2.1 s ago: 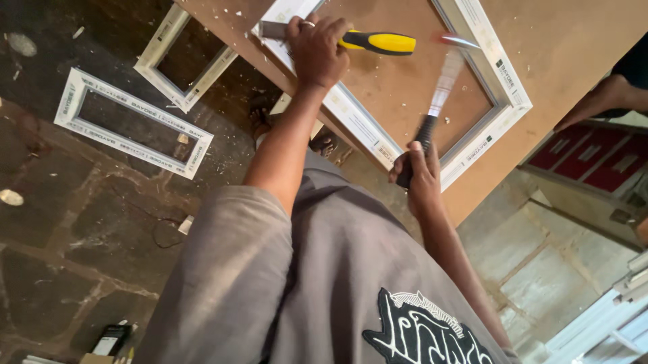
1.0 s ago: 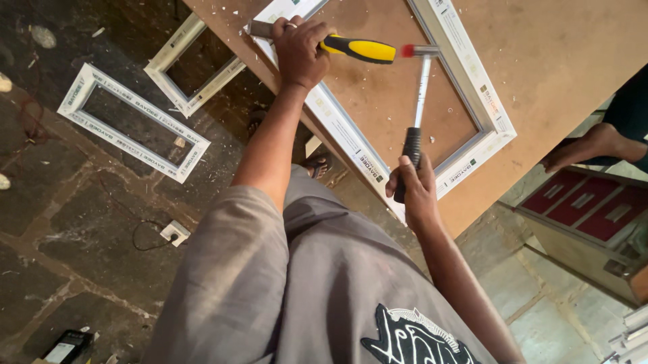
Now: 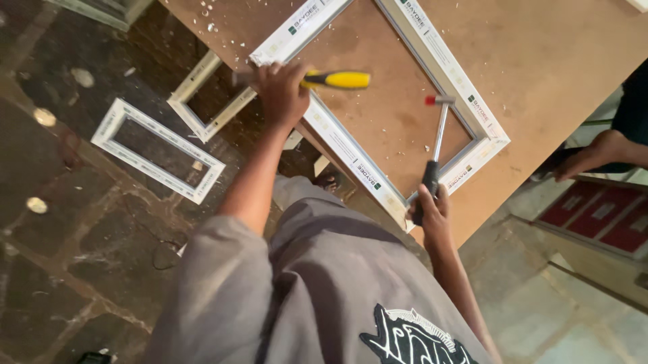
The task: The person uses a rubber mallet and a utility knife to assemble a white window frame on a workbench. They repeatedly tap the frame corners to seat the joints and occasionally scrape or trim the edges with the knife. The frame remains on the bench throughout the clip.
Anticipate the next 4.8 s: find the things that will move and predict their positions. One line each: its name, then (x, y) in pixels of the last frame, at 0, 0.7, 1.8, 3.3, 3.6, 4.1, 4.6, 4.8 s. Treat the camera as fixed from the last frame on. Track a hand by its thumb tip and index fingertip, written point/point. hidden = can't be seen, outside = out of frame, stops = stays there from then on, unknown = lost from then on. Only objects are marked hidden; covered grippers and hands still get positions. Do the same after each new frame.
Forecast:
yellow and black handled chisel: (302, 79) (234, 84) (273, 75) (236, 60) (221, 135) (229, 138) (268, 82) (276, 83)
red-tipped mallet with black grip: (434, 158) (400, 166) (375, 165) (398, 180) (411, 172) (416, 159) (411, 164) (417, 167)
large white window frame: (377, 91) (377, 91) (377, 91) (377, 91) (377, 91) (377, 91) (377, 91) (387, 104)
left hand: (302, 80)/(309, 68) (254, 83)/(238, 88) (276, 83)/(269, 75) (248, 69)/(228, 54) (231, 138)/(216, 128) (242, 144)/(229, 138) (284, 94)/(278, 88) (290, 94)/(284, 89)
right hand: (419, 188)/(421, 191) (389, 197)/(395, 193) (349, 185)/(356, 188) (372, 202)/(378, 200) (383, 195)/(389, 192) (391, 184)/(399, 178) (387, 187)/(393, 185) (391, 188)/(397, 186)

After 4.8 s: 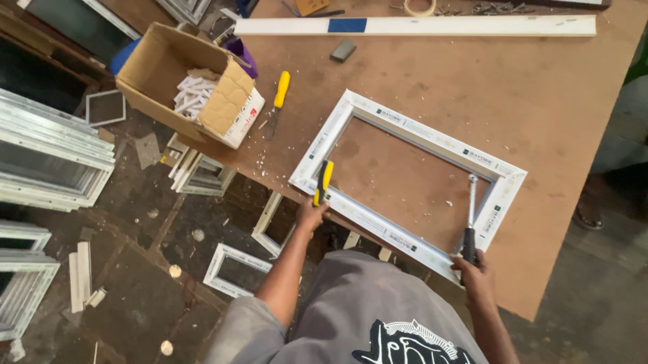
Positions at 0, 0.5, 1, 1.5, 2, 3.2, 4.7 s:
yellow and black handled chisel: (320, 194) (321, 167) (338, 210) (283, 264) (274, 277) (295, 291) (301, 245)
red-tipped mallet with black grip: (470, 226) (480, 229) (456, 191) (437, 204) (434, 210) (437, 226) (448, 220)
large white window frame: (407, 180) (407, 167) (404, 157) (404, 156) (404, 156) (435, 158) (430, 157)
left hand: (332, 199)/(327, 196) (333, 173)/(331, 171) (341, 214)/(336, 205) (292, 269)/(282, 267) (284, 283)/(273, 281) (301, 299)/(293, 292) (314, 248)/(307, 248)
right hand: (452, 254)/(459, 251) (456, 251)/(461, 249) (453, 219)/(465, 209) (459, 223)/(451, 196) (457, 225)/(444, 197) (453, 253)/(455, 224) (449, 245)/(462, 236)

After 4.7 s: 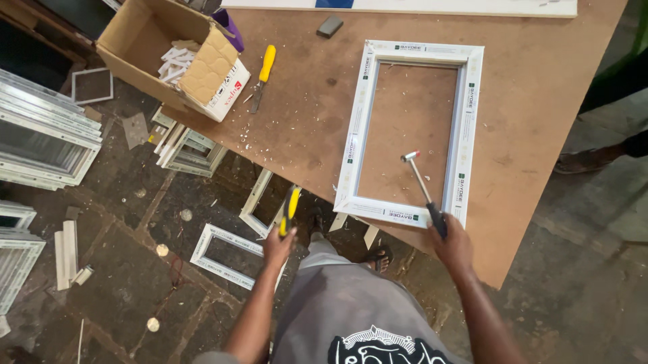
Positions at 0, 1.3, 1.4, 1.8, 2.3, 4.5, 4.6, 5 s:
yellow and black handled chisel: (286, 222) (297, 165) (291, 153) (307, 125) (386, 180) hidden hidden (364, 155)
red-tipped mallet with black grip: (428, 199) (390, 206) (375, 206) (412, 215) (422, 249) (429, 216) (421, 211) (424, 214)
large white window frame: (410, 133) (394, 132) (388, 128) (357, 132) stops
left hand: (298, 225)/(291, 225) (311, 170)/(305, 168) (306, 159)/(299, 156) (314, 133)/(306, 121) (383, 182)/(392, 171) unknown
right hand: (429, 223)/(441, 215) (392, 225)/(401, 219) (378, 227)/(388, 221) (396, 238)/(396, 242) (404, 266)/(403, 273) (405, 247)/(413, 240) stops

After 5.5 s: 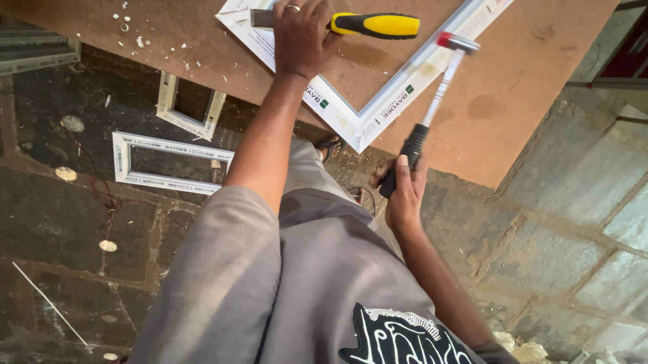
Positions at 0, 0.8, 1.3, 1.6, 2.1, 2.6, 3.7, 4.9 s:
yellow and black handled chisel: (335, 22) (331, 24) (328, 24) (327, 27) (323, 28) (322, 26) stops
red-tipped mallet with black grip: (426, 118) (428, 123) (407, 119) (435, 132) (422, 116) (417, 115) (419, 108) (429, 112)
left hand: (348, 23)/(328, 14) (339, 29)/(324, 19) (341, 28)/(322, 22) (334, 35)/(322, 24) (333, 30)/(320, 23) (331, 31)/(318, 24) (326, 27)/(317, 21) (330, 30)/(318, 17)
right hand: (402, 157)/(402, 147) (399, 158)/(398, 147) (398, 154)/(394, 148) (397, 157)/(405, 149) (389, 145)/(389, 140) (395, 142)/(395, 138) stops

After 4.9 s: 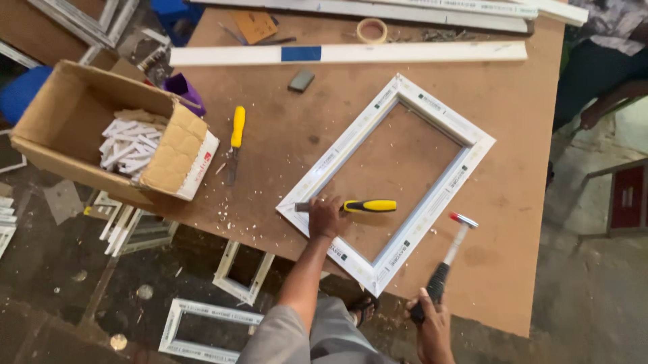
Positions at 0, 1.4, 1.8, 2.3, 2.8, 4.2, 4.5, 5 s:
red-tipped mallet with black grip: (443, 266) (445, 266) (434, 259) (421, 261) (428, 264) (420, 262) (415, 264) (429, 265)
right hand: (421, 294)/(420, 291) (424, 298)/(425, 285) (423, 295)/(431, 277) (409, 298)/(415, 282) (413, 298)/(415, 288) (408, 298)/(407, 293) (407, 301)/(407, 296) (419, 299)/(419, 295)

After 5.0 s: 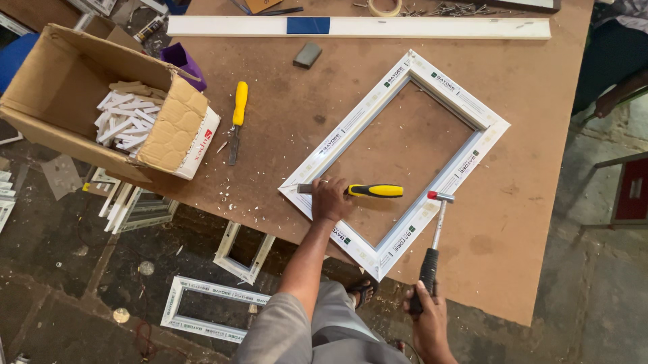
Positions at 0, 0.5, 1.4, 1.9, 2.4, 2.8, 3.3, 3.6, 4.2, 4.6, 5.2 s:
red-tipped mallet with black grip: (432, 251) (415, 254) (451, 260) (420, 257) (430, 251) (423, 249) (456, 251) (431, 247) (447, 250) (428, 244) (441, 246)
right hand: (420, 284)/(420, 280) (411, 285)/(412, 278) (426, 291)/(427, 295) (413, 291)/(414, 294) (419, 282)/(418, 288) (415, 281)/(414, 285) (432, 278)/(426, 283) (422, 279)/(417, 282) (422, 277)/(417, 283) (414, 278)/(412, 283) (417, 281)/(415, 281)

